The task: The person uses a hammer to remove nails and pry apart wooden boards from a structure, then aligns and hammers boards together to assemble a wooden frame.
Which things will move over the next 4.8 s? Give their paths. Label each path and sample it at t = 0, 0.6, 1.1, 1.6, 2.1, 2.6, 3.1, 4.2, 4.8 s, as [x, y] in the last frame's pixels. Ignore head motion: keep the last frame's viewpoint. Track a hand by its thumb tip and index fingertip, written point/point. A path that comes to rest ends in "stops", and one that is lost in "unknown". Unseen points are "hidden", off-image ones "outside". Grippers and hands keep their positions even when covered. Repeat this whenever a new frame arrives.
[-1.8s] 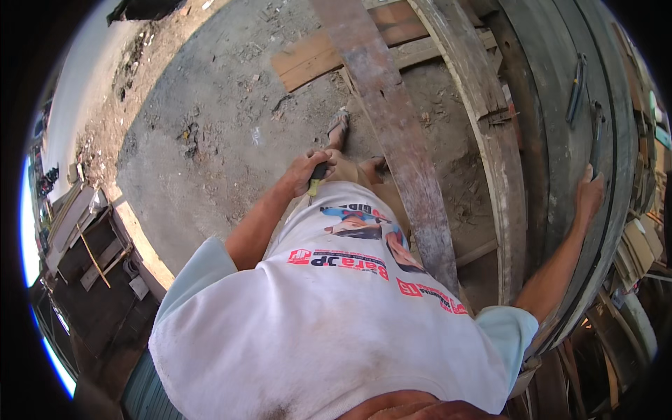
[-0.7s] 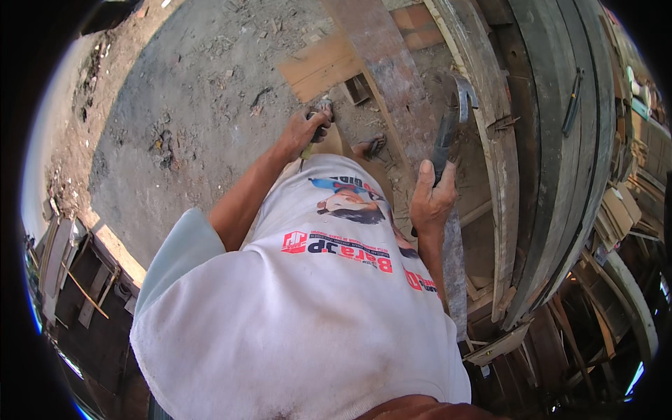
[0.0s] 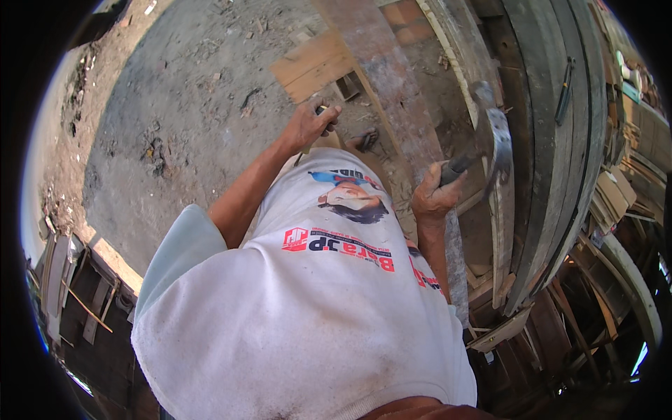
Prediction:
claw hammer with black handle: [469, 157] [432, 166] [470, 155] [474, 152] [465, 161] [414, 172] [422, 170] [478, 169] [426, 137]
chisel with black and yellow handle: [318, 124] [356, 138] [424, 129] [440, 136] [362, 115] [337, 99] [394, 59] [411, 78] [403, 75]
long brown wooden plank: [412, 121] [410, 126] [432, 133] [428, 134] [428, 140] [409, 132] [412, 161] stops
left hand: [339, 107]/[332, 117] [389, 101]/[379, 110] [450, 143]/[432, 132] [457, 149]/[447, 131] [391, 116]/[366, 115] [355, 106]/[350, 84] [410, 73]/[410, 53] [426, 110]/[417, 91] [420, 106]/[415, 87]
right hand: [428, 157]/[435, 155] [415, 179]/[431, 178] [452, 171]/[460, 174] [456, 169]/[461, 172] [445, 177]/[454, 180] [408, 191]/[422, 190] [411, 184]/[424, 187] [447, 186]/[465, 178] [423, 164]/[440, 160]

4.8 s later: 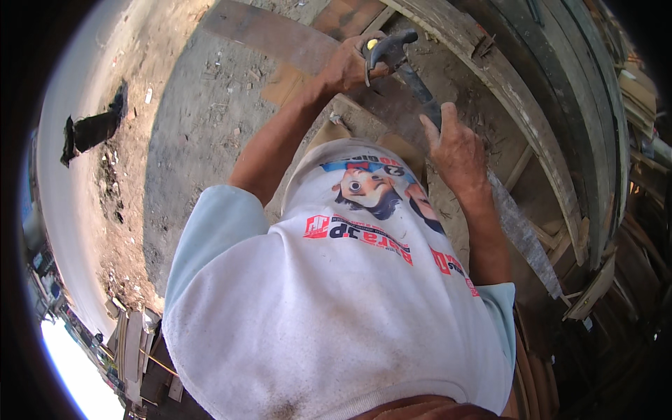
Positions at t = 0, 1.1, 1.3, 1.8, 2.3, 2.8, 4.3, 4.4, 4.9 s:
claw hammer with black handle: [418, 89] [454, 82] [441, 81] [464, 76] [445, 81] [438, 87] [628, 172] [592, 197] [475, 136]
chisel with black and yellow handle: [371, 48] [376, 43] [372, 46] [372, 51] [353, 41] [354, 45] [382, 54] [386, 54] [389, 42]
left hand: [400, 67]/[388, 54] [406, 55]/[390, 48] [406, 61]/[390, 49] [403, 64]/[388, 55] [386, 44]/[376, 49] [385, 49]/[375, 48] [405, 64]/[392, 60] [407, 65]/[394, 61] [410, 54]/[394, 54]
right hand: [428, 116]/[444, 106] [441, 106]/[445, 109] [428, 111]/[440, 108] [437, 111]/[453, 105] [437, 104]/[447, 111] [432, 111]/[443, 116] [559, 140]/[547, 125] [547, 162]/[544, 137] [456, 143]/[465, 148]

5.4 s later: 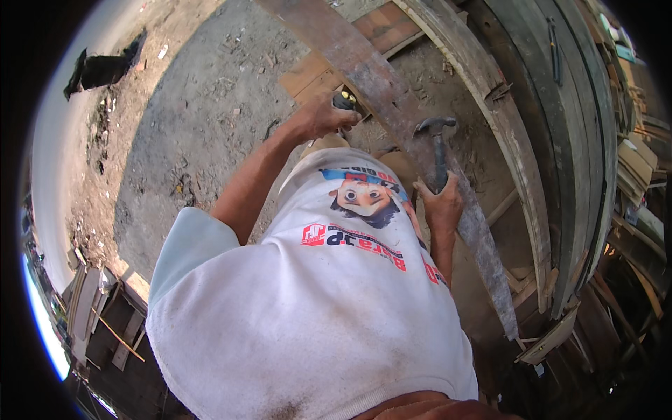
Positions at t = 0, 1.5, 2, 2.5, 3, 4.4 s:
claw hammer with black handle: [440, 163] [505, 132] [573, 107] [581, 134] [585, 144] [407, 32]
chisel with black and yellow handle: [343, 102] [366, 124] [398, 133] [395, 110] [368, 118] hidden
long brown wooden plank: [404, 124] [432, 121] [412, 117] [441, 133] [442, 115] [442, 115]
left hand: [362, 115]/[352, 116] [381, 91]/[387, 97] [385, 100]/[403, 101] [420, 106]/[412, 111] [393, 114]/[375, 110] outside/[285, 6]
right hand: [417, 186]/[448, 170] [503, 152]/[514, 147] [568, 127]/[578, 120] [580, 149]/[585, 137] [607, 169]/[594, 140] outside

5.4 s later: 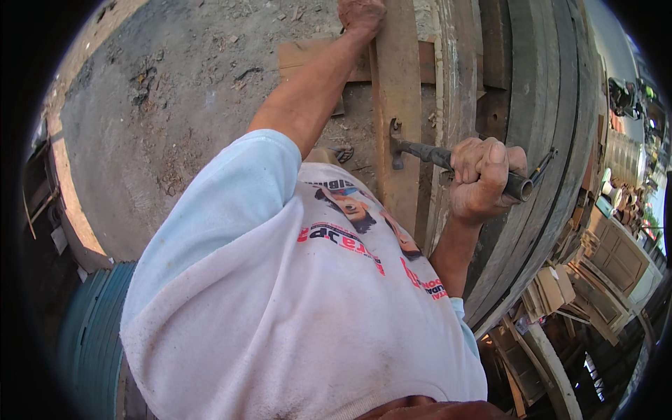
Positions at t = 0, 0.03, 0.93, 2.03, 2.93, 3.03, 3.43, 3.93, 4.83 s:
claw hammer with black handle: [446, 160] [447, 163] [459, 170] [445, 205] [454, 170] [455, 218] [453, 229] [453, 236] [402, 303]
chisel with black and yellow handle: hidden hidden hidden hidden hidden hidden hidden [394, 20] [386, 234]
left hand: outside outside outside [391, 2]/outside [391, 19]/[382, 8] [389, 23]/[380, 13] [393, 31]/[389, 23] [404, 22]/[399, 13] [383, 237]/[407, 236]
right hand: [500, 154]/[493, 177] [494, 131]/[489, 157] [482, 160]/[472, 181] [512, 230]/[488, 243] [517, 195]/[494, 211] [510, 227]/[486, 239] [496, 299]/[486, 290] [504, 271]/[485, 279] [427, 369]/[413, 364]

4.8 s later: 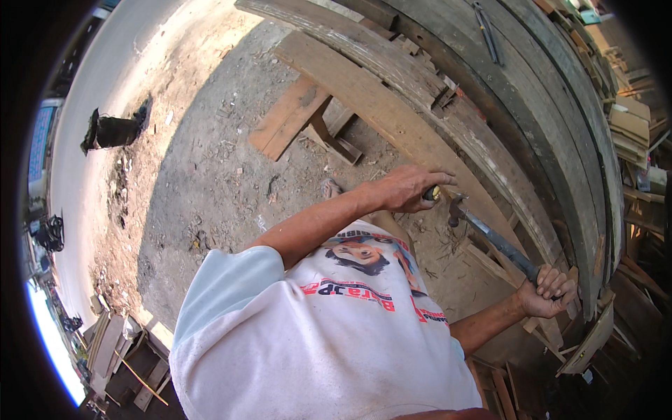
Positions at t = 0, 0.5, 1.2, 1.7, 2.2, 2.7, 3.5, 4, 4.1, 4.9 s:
claw hammer with black handle: [502, 244] [508, 273] [540, 261] [458, 197] [474, 220] [503, 266] [463, 242] [437, 199] [444, 212] [500, 311]
chisel with black and yellow handle: [432, 193] [448, 227] [391, 166] [353, 178] [285, 199] [348, 186] [312, 225] [292, 255] [294, 252] [389, 228]
left hand: [432, 198]/[449, 179] [442, 234]/[447, 225] [399, 177]/[396, 164] [359, 182]/[353, 170] [298, 198]/[290, 202] [358, 188]/[349, 188] [328, 218]/[321, 218] [306, 248]/[300, 252] [307, 246]/[301, 250] [400, 234]/[390, 226]
right hand: [574, 290]/[557, 296] [566, 293]/[552, 297] [578, 312]/[562, 309] [405, 187]/[417, 187] [412, 232]/[427, 224] [469, 293]/[486, 277] [441, 256]/[441, 248] [423, 224]/[420, 222] [431, 237]/[427, 235] [483, 320]/[476, 319]

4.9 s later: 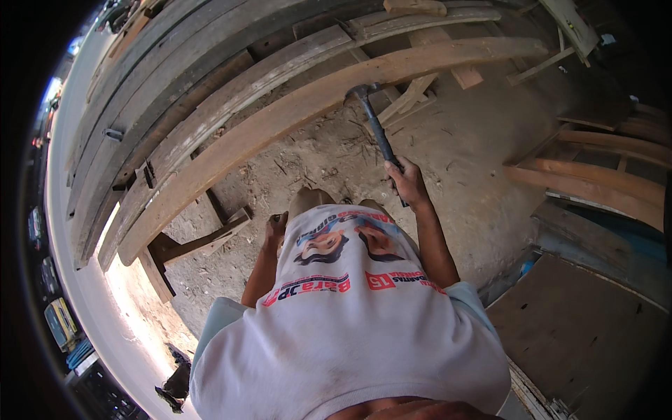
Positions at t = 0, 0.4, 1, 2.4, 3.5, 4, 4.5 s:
claw hammer with black handle: [379, 134] [380, 134] [383, 115] outside stops
chisel with black and yellow handle: [277, 223] hidden hidden [329, 34] outside outside outside
short wooden block: [415, 7] [415, 7] [415, 7] [409, 6] outside outside outside
left hand: [288, 213]/[283, 218] [302, 214]/[296, 218] [324, 167]/[322, 173] [338, 47]/[319, 39] outside outside [245, 98]/[235, 120]
right hand: [387, 163]/[388, 170] [383, 160]/[387, 169] [403, 139]/[415, 149] [414, 1]/outside outside [387, 15]/[386, 7] [393, 47]/[392, 32]

